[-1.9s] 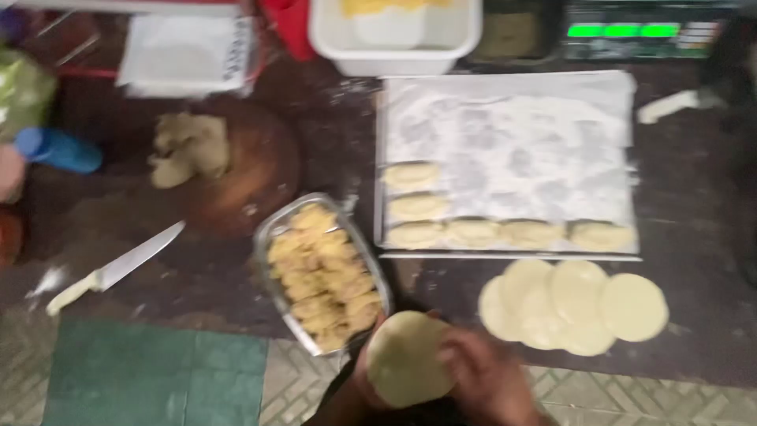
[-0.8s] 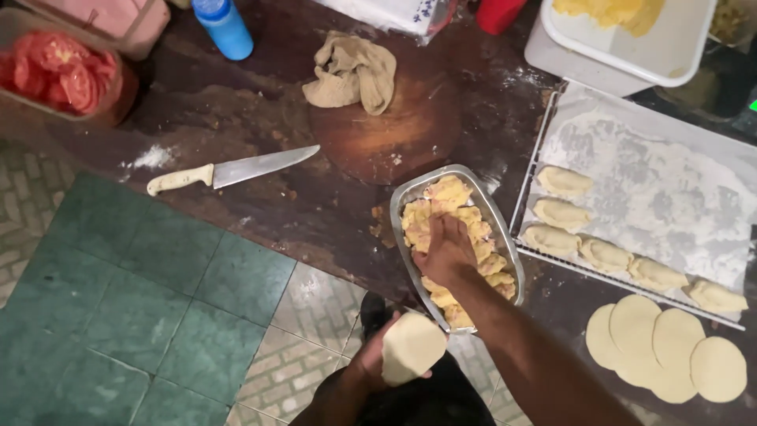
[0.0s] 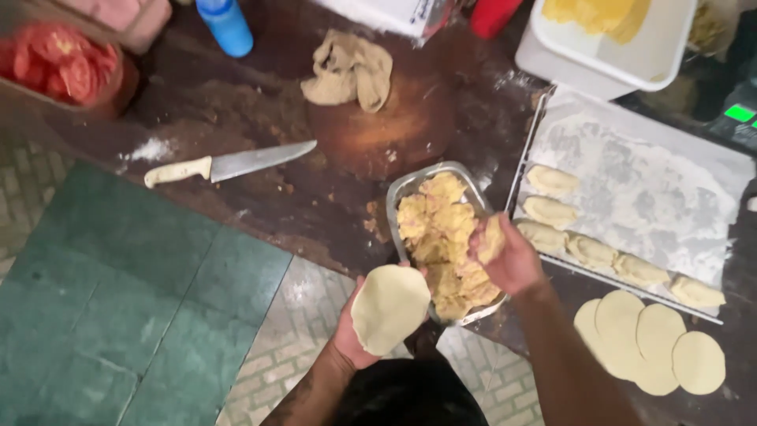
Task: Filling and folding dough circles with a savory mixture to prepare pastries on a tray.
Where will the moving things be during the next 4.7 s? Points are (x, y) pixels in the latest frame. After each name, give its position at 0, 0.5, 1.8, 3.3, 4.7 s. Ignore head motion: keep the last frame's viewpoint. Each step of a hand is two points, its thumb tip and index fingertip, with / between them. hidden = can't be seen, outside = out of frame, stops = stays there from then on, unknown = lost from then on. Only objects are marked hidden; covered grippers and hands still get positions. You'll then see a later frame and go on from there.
round dough wrapper: (389, 308) (483, 275) (749, 328) outside (718, 309)
lump of yellow filling: (488, 240) (507, 271) (750, 302) hidden hidden
left hand: (355, 264)/(400, 259) (472, 244)/(527, 237) outside/(733, 302) outside/(750, 354) (744, 341)/(695, 284)
right hand: (501, 213)/(478, 225) (478, 313)/(503, 254) outside outside outside

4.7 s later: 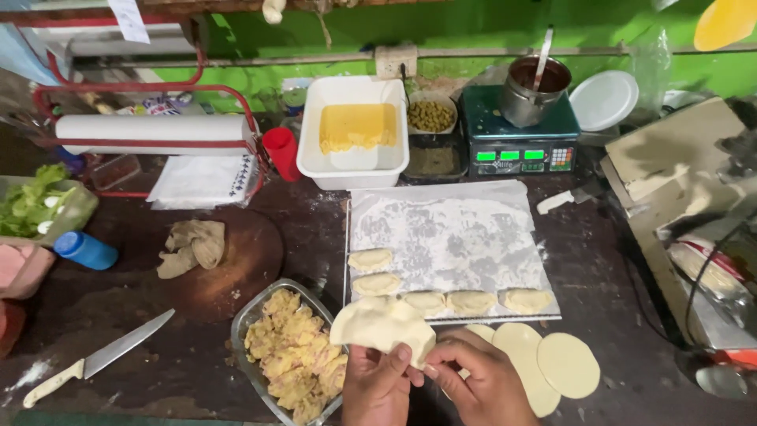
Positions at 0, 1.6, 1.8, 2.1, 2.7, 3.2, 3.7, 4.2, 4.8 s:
round dough wrapper: (382, 328) hidden outside outside outside outside (402, 354) (425, 279) (421, 274)
round dough wrapper: (568, 364) (568, 364) (568, 364) (568, 364) (568, 364) (568, 364) (568, 364) (568, 364) (560, 350)

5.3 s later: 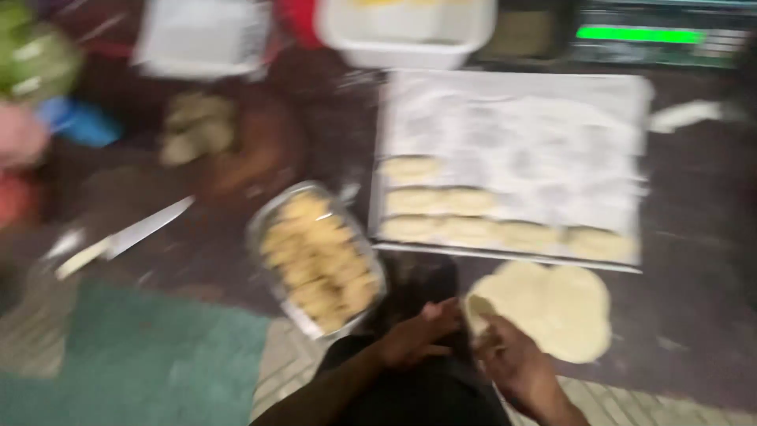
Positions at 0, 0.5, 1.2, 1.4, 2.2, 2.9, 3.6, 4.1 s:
round dough wrapper: (479, 317) (234, 363) (234, 282) (205, 292) (180, 319) (300, 318) (433, 349) (473, 375)
lump of yellow filling: hidden hidden hidden (283, 221) (201, 321) (298, 271) (411, 294) (458, 317)
left hand: (424, 307)/(451, 313) (229, 347)/(267, 343) (222, 276)/(253, 263) (193, 285)/(230, 272) (235, 271)/(288, 249) (349, 304)/(323, 268) (426, 339)/(425, 275) (443, 361)/(443, 285)
right hand: (476, 343)/(473, 319) (328, 262)/(328, 239) (288, 240)/(304, 221) (274, 258)/(293, 238) (172, 363)/(238, 268) (350, 343)/(369, 329) (461, 381)/(463, 354) (468, 388)/(476, 353)

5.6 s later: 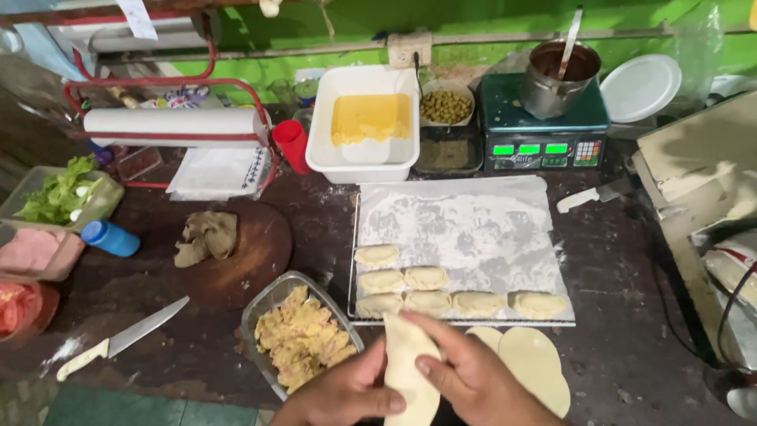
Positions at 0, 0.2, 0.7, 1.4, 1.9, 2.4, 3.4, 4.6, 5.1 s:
round dough wrapper: (410, 369) (409, 356) (390, 325) (389, 337) (415, 389) (416, 382) (426, 395) (382, 359) (482, 283)
left hand: (406, 390)/(410, 323) (409, 375)/(413, 310) (408, 351)/(395, 307) (348, 348)/(383, 328) (413, 358)/(431, 374) (421, 368)/(425, 367) (424, 386)/(431, 345) (383, 367)/(394, 356) (476, 294)/(484, 278)
right hand: (417, 357)/(405, 304) (424, 362)/(415, 298) (418, 369)/(431, 290) (440, 348)/(450, 350) (429, 373)/(431, 371) (430, 373)/(430, 373) (429, 384)/(424, 366) (404, 345)/(393, 342) (538, 396)/(541, 394)

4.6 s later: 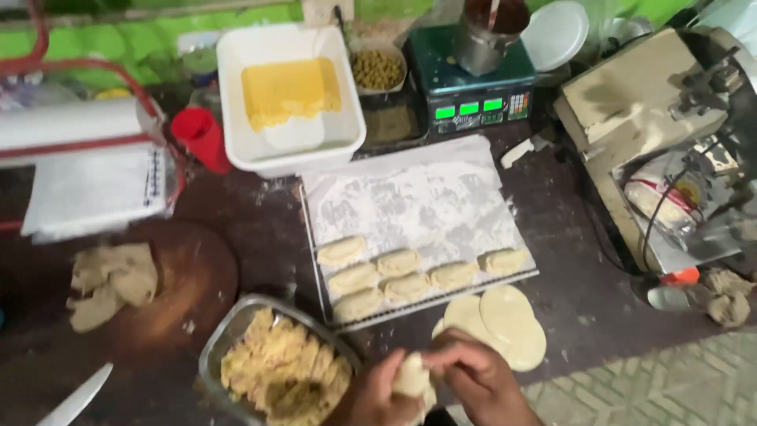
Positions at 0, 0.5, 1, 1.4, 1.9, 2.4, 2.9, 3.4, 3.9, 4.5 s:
round dough wrapper: (413, 381) (449, 246) (438, 248) stops
round dough wrapper: (507, 312) (507, 312) (494, 306) (486, 307) outside outside outside outside outside outside
left hand: (418, 390)/(415, 366) (443, 258)/(448, 241) (411, 313)/(402, 283) (415, 420)/(405, 388) (315, 424)/(357, 388) outside outside/(263, 410) outside/(251, 401) outside/(243, 393) outside/(219, 386)
right hand: (435, 360)/(421, 360) (527, 342)/(526, 337) (512, 295)/(512, 296) (510, 318)/(501, 312) outside (287, 406)/(273, 375) (280, 407)/(261, 395) (294, 365)/(281, 368) (285, 370)/(271, 341) (271, 373)/(271, 354)

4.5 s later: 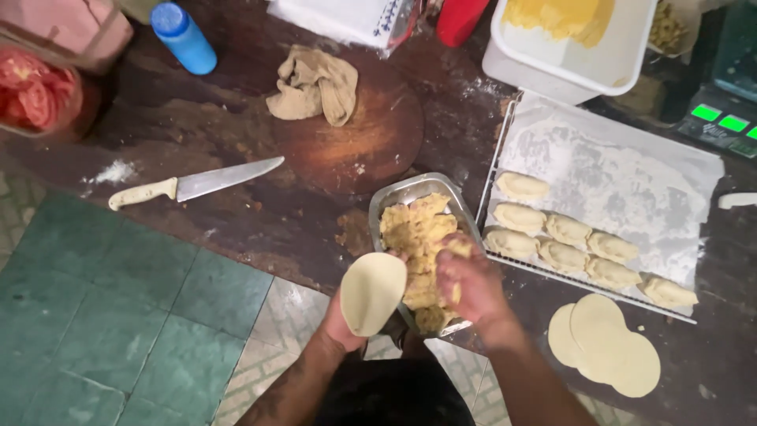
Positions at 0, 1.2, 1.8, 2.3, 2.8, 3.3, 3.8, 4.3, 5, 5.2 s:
round dough wrapper: (371, 292) (509, 302) (689, 373) outside outside outside outside outside (729, 365) outside
lump of yellow filling: (455, 254) (501, 266) (675, 359) outside outside hidden hidden hidden hidden hidden
left hand: (332, 249)/(385, 236) (529, 314)/(526, 292) (678, 399)/(662, 345) outside/(724, 395) outside/(693, 415) outside/(717, 421) outside/(744, 395) outside/(717, 342) (756, 394)/(708, 332) outside/(735, 349)
right hand: (442, 254)/(444, 239) (534, 371)/(522, 369) outside/(700, 416) outside outside outside outside outside outside outside

